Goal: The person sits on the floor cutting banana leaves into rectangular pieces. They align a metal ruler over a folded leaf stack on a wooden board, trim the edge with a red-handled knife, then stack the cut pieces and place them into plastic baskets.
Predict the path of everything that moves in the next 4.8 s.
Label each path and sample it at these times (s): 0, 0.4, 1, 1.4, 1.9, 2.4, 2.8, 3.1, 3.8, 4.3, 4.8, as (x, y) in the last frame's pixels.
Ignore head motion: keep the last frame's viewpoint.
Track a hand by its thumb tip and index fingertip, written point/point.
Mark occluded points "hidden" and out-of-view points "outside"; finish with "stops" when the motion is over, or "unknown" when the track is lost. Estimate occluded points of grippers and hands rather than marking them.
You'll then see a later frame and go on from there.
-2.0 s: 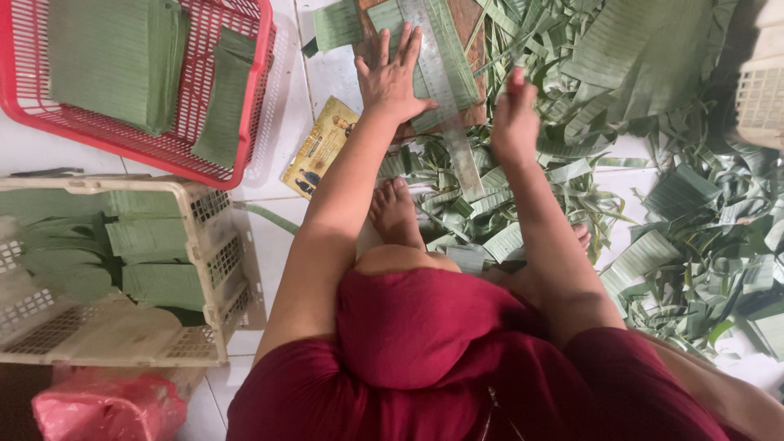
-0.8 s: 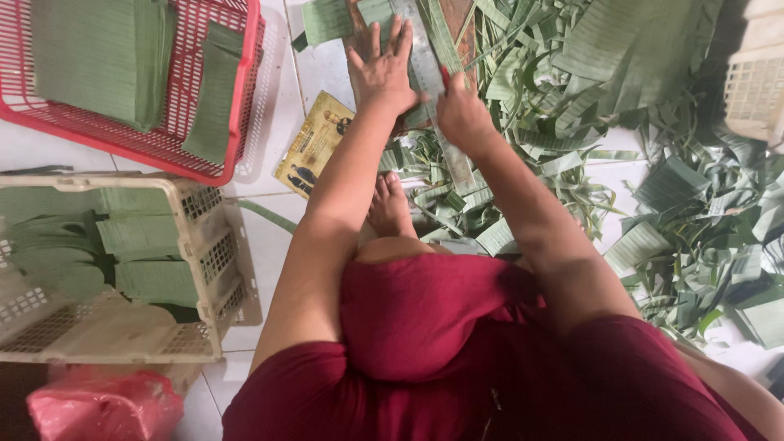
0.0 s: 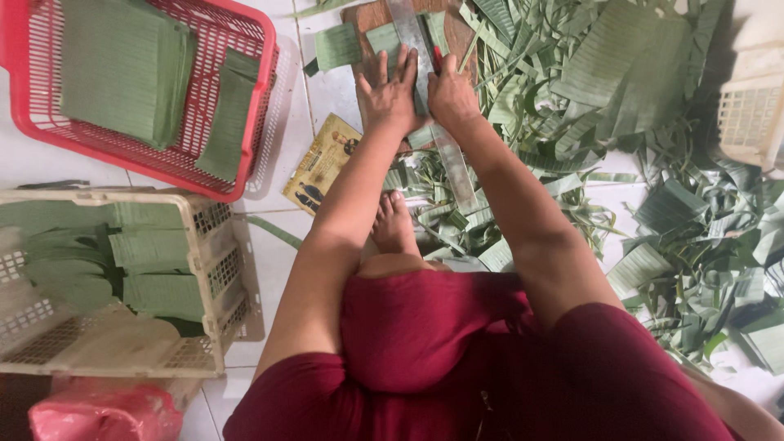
red-handled knife: (435, 51) (429, 46) (467, 125) (453, 98) (521, 88) (510, 108) (501, 126) stops
metal ruler: (430, 98) (428, 98) (433, 100) (431, 101) (427, 99) (491, 33) (502, 47) stops
stack of narrow banana leaf pieces: (402, 81) (402, 82) (407, 80) (406, 78) (403, 79) (415, 74) (414, 71) (415, 71) (418, 59) (434, 64) (422, 83)
banana leaf offcut strip: (439, 29) (439, 29) (439, 29) (439, 29) (505, 36) hidden hidden hidden hidden hidden hidden
left hand: (427, 123)/(411, 47) (428, 124)/(412, 48) (430, 119)/(411, 45) (428, 116)/(409, 42) (428, 116)/(410, 40) (431, 118)/(415, 56) (437, 114)/(414, 58) (438, 117)/(410, 64) (430, 107)/(371, 46) (393, 77)/(380, 45) (386, 85)/(379, 64)
right hand: (425, 68)/(443, 58) (423, 66)/(441, 54) (462, 149)/(476, 133) (455, 112)/(468, 101) (494, 104)/(526, 84) (499, 102)/(516, 74) (414, 50)/(437, 34) (414, 50)/(440, 33) (426, 49)/(436, 20) (474, 68)/(496, 30) (467, 94)/(470, 80)

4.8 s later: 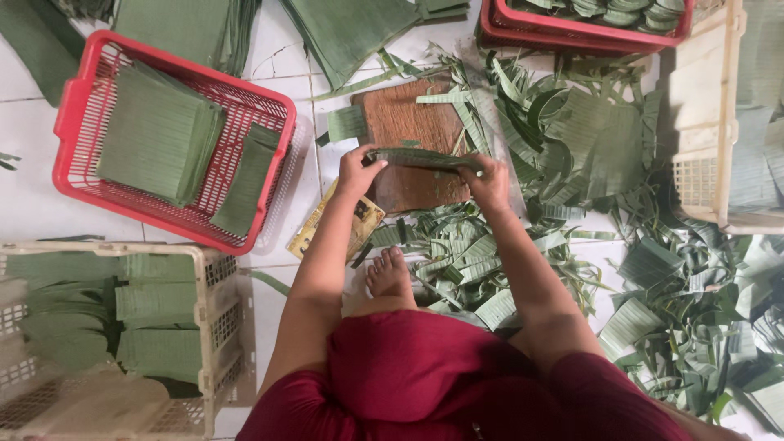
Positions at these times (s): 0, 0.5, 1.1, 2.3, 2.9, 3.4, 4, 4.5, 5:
red-handled knife: (491, 194) (491, 194) (491, 194) (491, 194) (491, 194) (491, 194) (508, 175) (443, 183) (457, 193)
metal ruler: (496, 129) (496, 129) (496, 129) (452, 150) (416, 162) (415, 163) (418, 171) stops
stack of narrow banana leaf pieces: (420, 158) (424, 154) (407, 153) (405, 154) (399, 157) stops
left hand: (389, 159)/(382, 143) (390, 147)/(380, 131) (378, 122)/(378, 92) (412, 200)/(388, 130) (412, 204)/(403, 136) stops
right hand: (460, 168)/(462, 157) (459, 167)/(463, 156) (416, 184)/(419, 178) (466, 213)/(463, 209) (446, 223)/(448, 220) (443, 223)/(448, 219) (506, 193)/(515, 185) (437, 201)/(453, 195) (448, 212)/(460, 207)

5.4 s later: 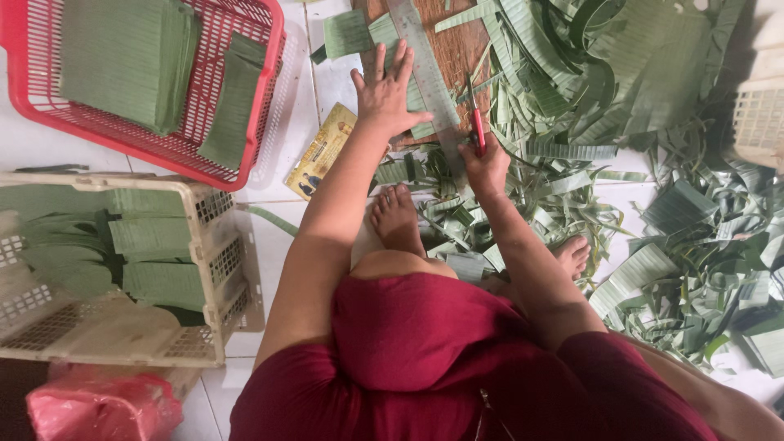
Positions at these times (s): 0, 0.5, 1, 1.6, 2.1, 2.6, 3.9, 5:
red-handled knife: (477, 123) (433, 37) (433, 42) (483, 170) (439, 39) (431, 34) (462, 82) (505, 54)
right hand: (460, 146)/(474, 139) (436, 58)/(447, 57) (431, 59)/(445, 56) (483, 190)/(491, 180) (436, 56)/(448, 51) (427, 49)/(437, 46) (464, 102)/(472, 94) (495, 70)/(513, 62)

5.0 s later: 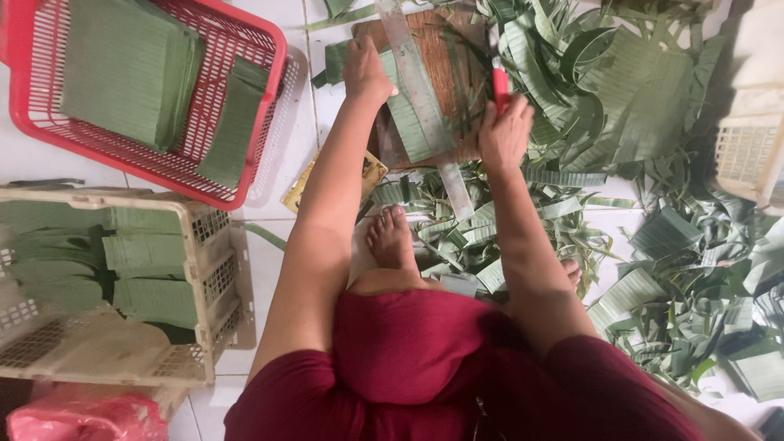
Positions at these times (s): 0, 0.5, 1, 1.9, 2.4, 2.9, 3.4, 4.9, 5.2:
red-handled knife: (500, 86) (503, 105) stops
metal ruler: (424, 108) (476, 65) (463, 79) stops
stack of narrow banana leaf pieces: (412, 108) (416, 102) (397, 103) (407, 77) (241, 117) (261, 111) (259, 115) (223, 120) (223, 120)
left hand: (398, 90)/(370, 42) (399, 91)/(372, 43) (386, 88)/(379, 65) (400, 60)/(364, 54) (236, 108)/(211, 81) (263, 119)/(238, 101) (265, 122)/(231, 96) (352, 377)/(363, 350) (362, 394)/(367, 360)
right hand: (490, 99)/(507, 92) (473, 129)/(480, 108) (414, 91)/(427, 51) (413, 98)/(427, 49) (399, 132)/(403, 74) (409, 150)/(414, 109) (409, 165)/(414, 133) outside outside

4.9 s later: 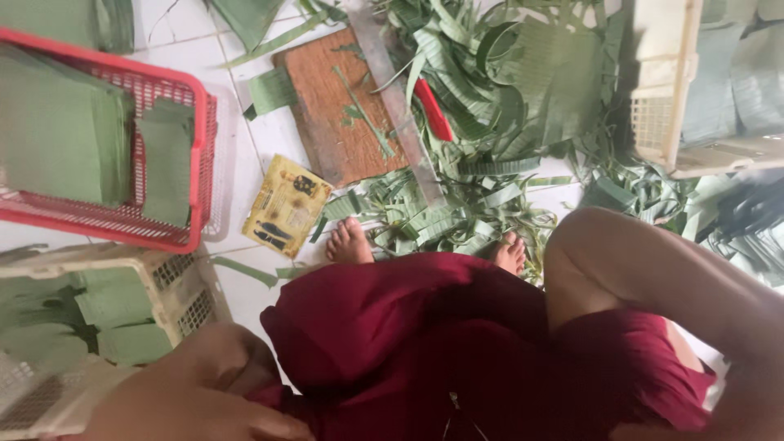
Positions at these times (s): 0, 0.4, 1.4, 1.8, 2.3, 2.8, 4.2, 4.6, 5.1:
stack of large banana leaf sheets: (245, 17) (245, 17) outside outside outside stops
thick stack of large banana leaf sheets: (61, 18) (61, 18) (61, 18) (61, 18) (61, 18) outside outside outside outside
left hand: (262, 418)/(280, 388) outside/(249, 413) (296, 77)/(205, 31) (304, 83)/(221, 40) (299, 79)/(227, 43) (303, 80)/(237, 47) (269, 44)/(196, 17) (297, 86)/(219, 41) (283, 91)/(223, 47)
right hand: outside outside outside outside outside outside/(181, 5) outside outside outside

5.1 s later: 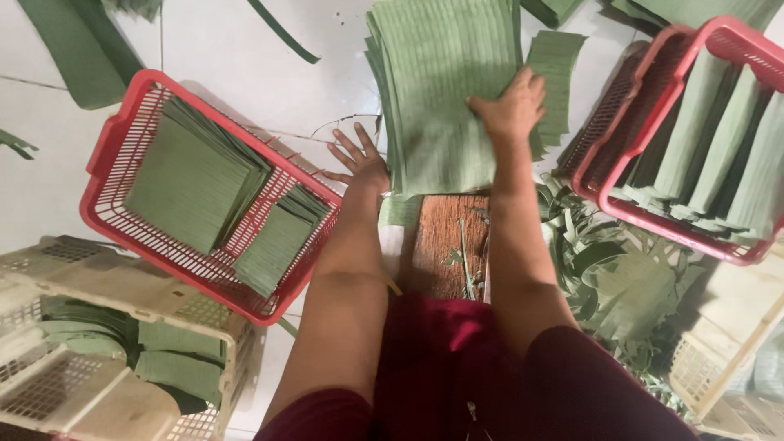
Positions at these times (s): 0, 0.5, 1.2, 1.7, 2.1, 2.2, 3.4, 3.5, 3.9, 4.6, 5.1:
thick stack of large banana leaf sheets: (447, 92) (421, 107) (418, 102) (405, 112) (514, 187) (524, 215) (455, 268) (463, 275) (463, 264) (469, 276) (458, 260)
left hand: (386, 179)/(351, 125) (402, 152)/(350, 126) (403, 149)/(347, 125) (401, 147)/(348, 123) (401, 175)/(344, 110) (397, 161)/(346, 103) (417, 236)/(407, 210) (417, 246)/(408, 216) (410, 240)/(404, 221) (412, 259)/(407, 231) (420, 267)/(409, 245)
right hand: (473, 101)/(521, 68) (473, 98)/(487, 67) (454, 104)/(479, 64) (447, 100)/(457, 65) (535, 165)/(548, 124) (545, 177)/(568, 140) (468, 241)/(484, 216) (476, 252)/(495, 225) (456, 250)/(464, 231) (470, 271)/(483, 248) (466, 264)/(488, 242)

